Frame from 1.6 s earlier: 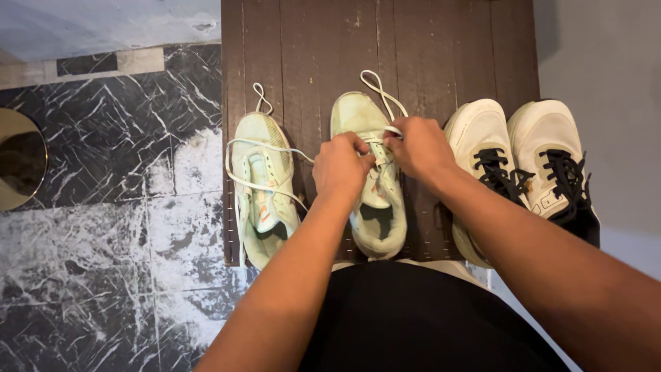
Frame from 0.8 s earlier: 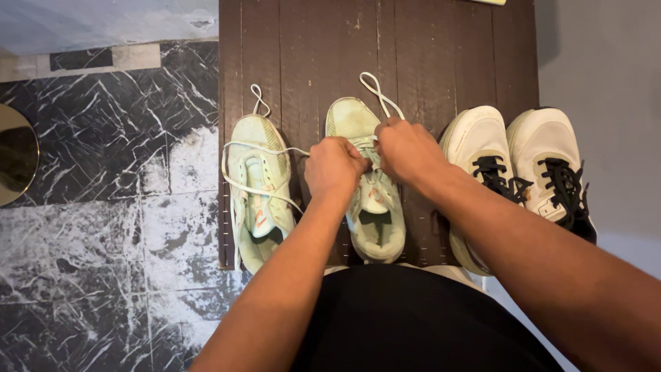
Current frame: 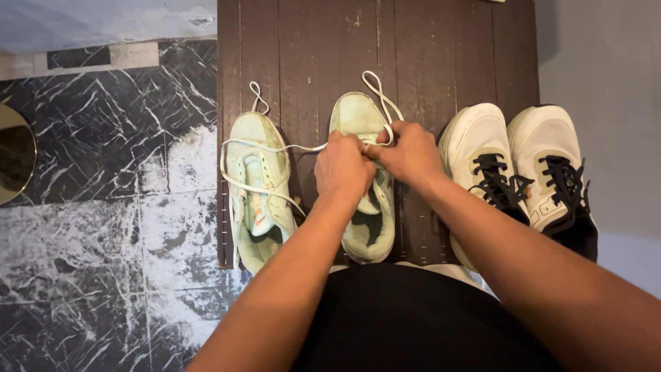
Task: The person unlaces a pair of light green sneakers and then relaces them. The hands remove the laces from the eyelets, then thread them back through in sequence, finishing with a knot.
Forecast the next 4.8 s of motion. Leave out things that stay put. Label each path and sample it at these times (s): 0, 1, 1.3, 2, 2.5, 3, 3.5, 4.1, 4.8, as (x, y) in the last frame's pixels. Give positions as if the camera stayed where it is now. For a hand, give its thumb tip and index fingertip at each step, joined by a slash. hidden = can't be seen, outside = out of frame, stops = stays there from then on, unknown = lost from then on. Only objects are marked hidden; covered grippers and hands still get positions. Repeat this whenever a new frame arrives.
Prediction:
pale green shoelace: (376, 141) (367, 144) (371, 142) (358, 153) (360, 150) (355, 149) (354, 147) (332, 156) (365, 153)
left hand: (364, 154)/(359, 150) (327, 200)/(322, 200) (313, 201)/(307, 202) (338, 144)/(343, 147) (350, 146)/(349, 148) (350, 167)/(344, 160) (340, 152)/(337, 153) (163, 188)/(166, 188) (359, 162)/(353, 151)
right hand: (366, 148)/(386, 144) (462, 64)/(466, 71) (525, 49)/(525, 66) (382, 141)/(386, 119) (373, 140)/(376, 135) (368, 140)/(379, 144) (371, 129)/(378, 129) (375, 132)/(387, 139) (370, 134)/(385, 141)

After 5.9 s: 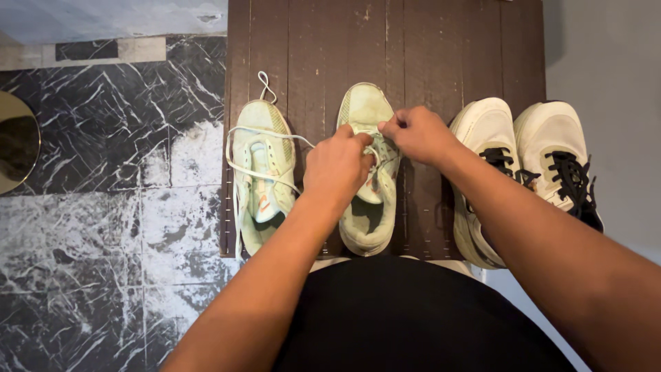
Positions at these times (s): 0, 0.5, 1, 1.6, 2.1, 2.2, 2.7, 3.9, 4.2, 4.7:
pale green shoelace: (371, 145) (368, 140) (359, 148) (360, 149) (353, 149) (357, 147) (366, 143) (371, 143) (362, 146) (356, 146)
left hand: (370, 158)/(366, 145) (353, 154)/(354, 150) (356, 184)/(352, 181) (348, 155)/(334, 148) (294, 131)/(288, 125) (270, 110)/(259, 111) (237, 93)/(239, 88) (322, 138)/(323, 133) (337, 138)/(340, 130) (346, 150)/(346, 135)
right hand: (380, 126)/(391, 133) (383, 143)/(389, 136) (378, 153)/(386, 143) (371, 153)/(364, 127) (359, 125)/(359, 121) (370, 118)/(370, 118) (407, 100)/(421, 71) (424, 4)/(416, 13) (376, 118)/(378, 106) (365, 156)/(365, 145)

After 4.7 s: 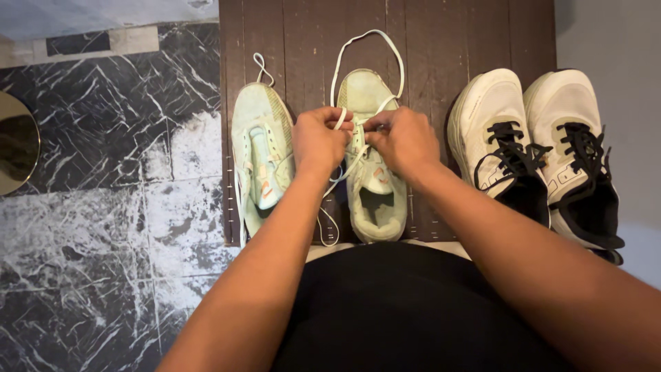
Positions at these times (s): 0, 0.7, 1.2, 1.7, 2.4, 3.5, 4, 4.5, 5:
pale green shoelace: (358, 128) (358, 130) (362, 132) (376, 124) (371, 129) (372, 132) (365, 133) (378, 132) (367, 133)
left hand: (348, 133)/(348, 117) (354, 137)/(348, 128) (364, 153)/(348, 144) (367, 157)/(339, 146) (368, 84)/(365, 80) (343, 124)/(344, 115) (368, 157)/(340, 108) (364, 159)/(333, 111) (365, 160)/(344, 119)
right hand: (368, 138)/(368, 126) (364, 139)/(366, 127) (376, 134)/(378, 128) (605, 10)/(603, 14) (392, 121)/(389, 132) (419, 114)/(418, 93) (392, 133)/(395, 131) (549, 67)/(551, 57) (389, 138)/(387, 128)

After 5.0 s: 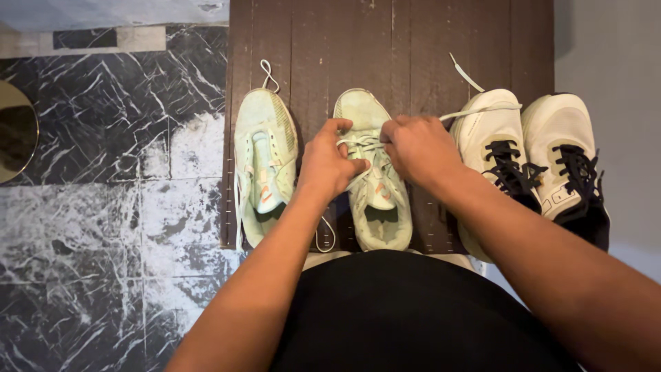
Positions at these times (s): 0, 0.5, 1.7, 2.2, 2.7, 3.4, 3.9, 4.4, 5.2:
pale green shoelace: (369, 143) (377, 143) (399, 125) (382, 138) (384, 141) (386, 142) (385, 143) (383, 137) (367, 145)
left hand: (365, 169)/(346, 127) (368, 165)/(352, 126) (398, 137)/(401, 92) (360, 11)/outside (367, 161)/(374, 158) (383, 163)/(376, 152) (377, 158)/(375, 156) (366, 164)/(365, 162) (364, 163)/(362, 164)
right hand: (390, 149)/(388, 139) (472, 103)/(468, 110) (418, 120)/(409, 111) (468, 105)/(459, 112) (398, 126)/(393, 141) (394, 147)/(397, 143) (390, 140)/(391, 143) (495, 81)/(529, 63) (378, 143)/(379, 134)

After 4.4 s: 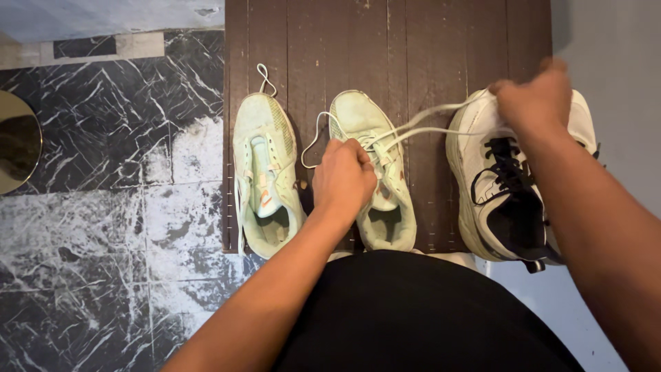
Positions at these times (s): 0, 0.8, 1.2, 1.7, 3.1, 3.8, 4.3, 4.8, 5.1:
pale green shoelace: (382, 138) (366, 147) (357, 151) (364, 153) (380, 148) (371, 148) (368, 153) (365, 150) (358, 144)
left hand: (365, 167)/(364, 164) (363, 165)/(362, 166) (355, 176)/(353, 177) (342, 164)/(347, 167) (363, 165)/(362, 146) (363, 170)/(353, 157) (334, 173)/(329, 160) (342, 147)/(355, 128) (344, 121)/(338, 117)
right hand: (493, 80)/(528, 61) (377, 144)/(379, 136) (371, 144)/(375, 144) (387, 141)/(390, 141) (386, 136)/(391, 139) (382, 150)/(390, 144) (384, 161)/(392, 146) (380, 162)/(359, 145) (364, 156)/(364, 144)

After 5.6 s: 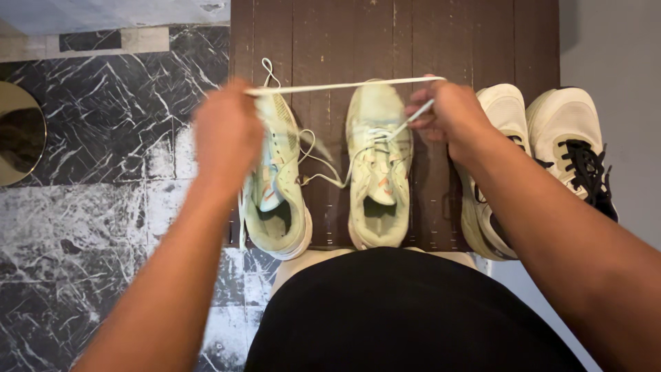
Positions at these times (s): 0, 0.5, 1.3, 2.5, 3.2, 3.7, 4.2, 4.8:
pale green shoelace: (384, 136) (386, 137) (344, 117) (367, 141) (363, 141) (361, 141) (381, 138) (388, 144)
left hand: (245, 99)/(248, 98) (280, 94)/(275, 99) (309, 56)/(313, 89) (357, 139)/(357, 148) (357, 144)/(349, 150) (367, 152)/(354, 154) (369, 138)/(360, 126) (368, 89)/(373, 83)
right hand: (428, 93)/(414, 99) (444, 61)/(440, 71) (351, 124)/(346, 133) (382, 153)/(380, 148) (370, 154)/(372, 141) (375, 159)/(373, 152) (438, 135)/(432, 134) (421, 158)/(419, 160)

